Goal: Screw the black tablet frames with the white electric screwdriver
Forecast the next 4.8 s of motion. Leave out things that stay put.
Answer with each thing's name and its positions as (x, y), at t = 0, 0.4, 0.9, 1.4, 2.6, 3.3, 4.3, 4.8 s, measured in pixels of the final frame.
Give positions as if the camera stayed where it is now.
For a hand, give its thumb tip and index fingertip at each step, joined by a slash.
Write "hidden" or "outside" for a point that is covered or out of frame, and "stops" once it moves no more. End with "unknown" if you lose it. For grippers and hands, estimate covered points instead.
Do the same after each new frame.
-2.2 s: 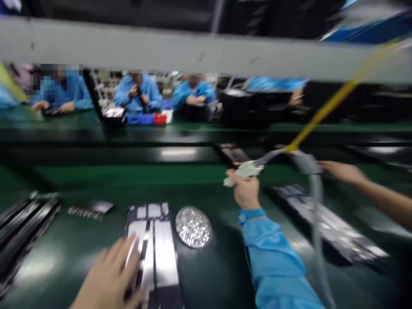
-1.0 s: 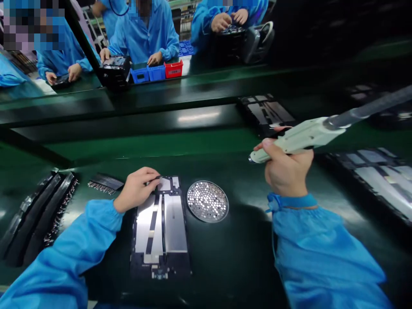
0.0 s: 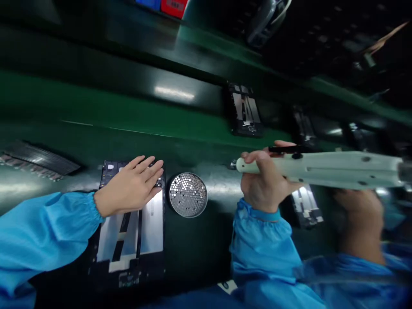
white electric screwdriver: (319, 169) (265, 169) (256, 169) (256, 171) (202, 170) (258, 170) (252, 169) (253, 171)
left hand: (160, 188)/(163, 172) (157, 190)/(163, 171) (158, 203)/(162, 185) (161, 205)/(162, 184) stops
right hand: (256, 153)/(275, 147) (210, 166)/(223, 155) (205, 166)/(216, 156) (204, 167)/(215, 156) (173, 170)/(176, 160) (210, 169)/(220, 157) (203, 166)/(214, 160) (204, 166)/(214, 160)

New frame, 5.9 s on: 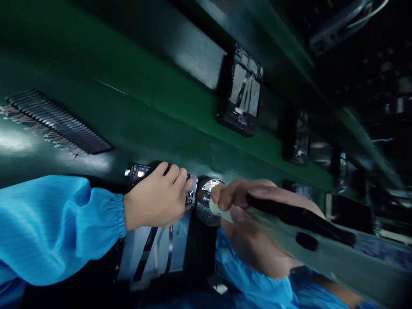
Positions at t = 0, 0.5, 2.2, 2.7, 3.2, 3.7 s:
white electric screwdriver: (319, 245) (302, 237) (323, 170) (324, 170) (315, 169) (320, 169)
black tablet frame: (156, 230) (156, 230) (145, 190) (148, 15) outside outside
black tablet frame: (243, 90) (243, 90) (243, 90) (243, 90) (243, 53) (232, 47)
left hand: (189, 203)/(187, 180) (192, 206)/(186, 184) (131, 210)/(147, 204) (134, 89)/(133, 72) (181, 94)/(189, 79) (179, 84)/(187, 65)
right hand: (223, 202)/(243, 197) (225, 205)/(248, 198) (296, 158)/(298, 156) (306, 161)/(300, 161) (303, 159)/(293, 159) (306, 159)/(295, 159)

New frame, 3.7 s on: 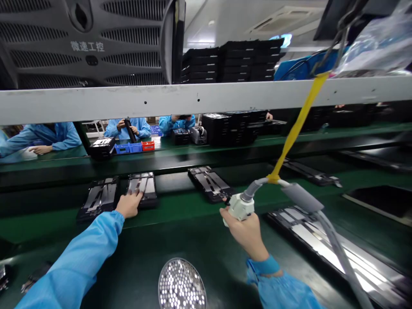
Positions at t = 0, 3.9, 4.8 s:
black tablet frame: (142, 189) outside outside
left hand: (141, 205)/(142, 195) (94, 270)/(97, 263) (152, 269)/(154, 250)

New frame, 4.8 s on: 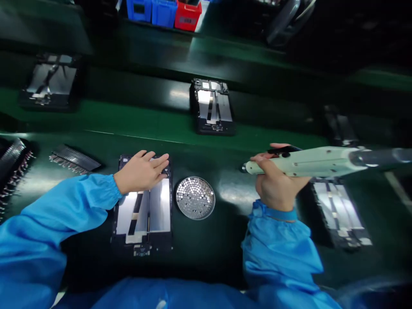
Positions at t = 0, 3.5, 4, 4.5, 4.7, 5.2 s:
white electric screwdriver: (306, 162) hidden hidden (286, 173) (289, 171) (252, 174)
black tablet frame: (144, 204) (144, 204) (144, 204) (150, 232) stops

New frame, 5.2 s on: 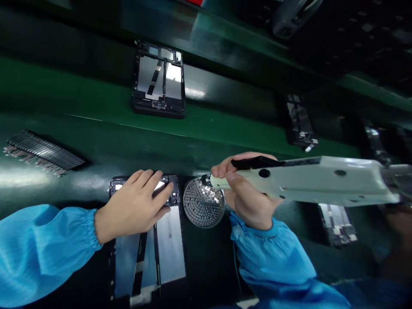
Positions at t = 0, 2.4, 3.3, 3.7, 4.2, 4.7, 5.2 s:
white electric screwdriver: (303, 179) hidden (292, 184) (283, 182) stops
left hand: (167, 203)/(170, 184) (175, 211)/(177, 188) stops

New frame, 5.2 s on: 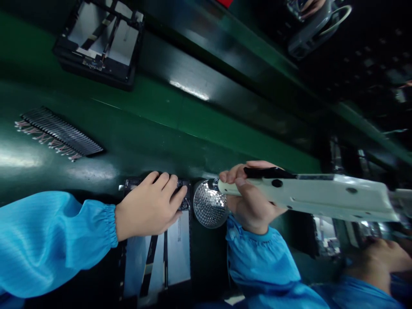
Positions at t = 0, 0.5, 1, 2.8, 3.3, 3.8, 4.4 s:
white electric screwdriver: (309, 193) (289, 229) (269, 221) (318, 154) (316, 154) (350, 170) (344, 174)
black tablet frame: (102, 39) (102, 39) (102, 39) (102, 39) hidden hidden (138, 208)
right hand: (237, 178)/(254, 167) (215, 203)/(236, 192) (206, 200)/(218, 191) (297, 149)/(294, 143) (300, 148)/(300, 141) (318, 159)/(318, 150) (296, 157)/(302, 158)

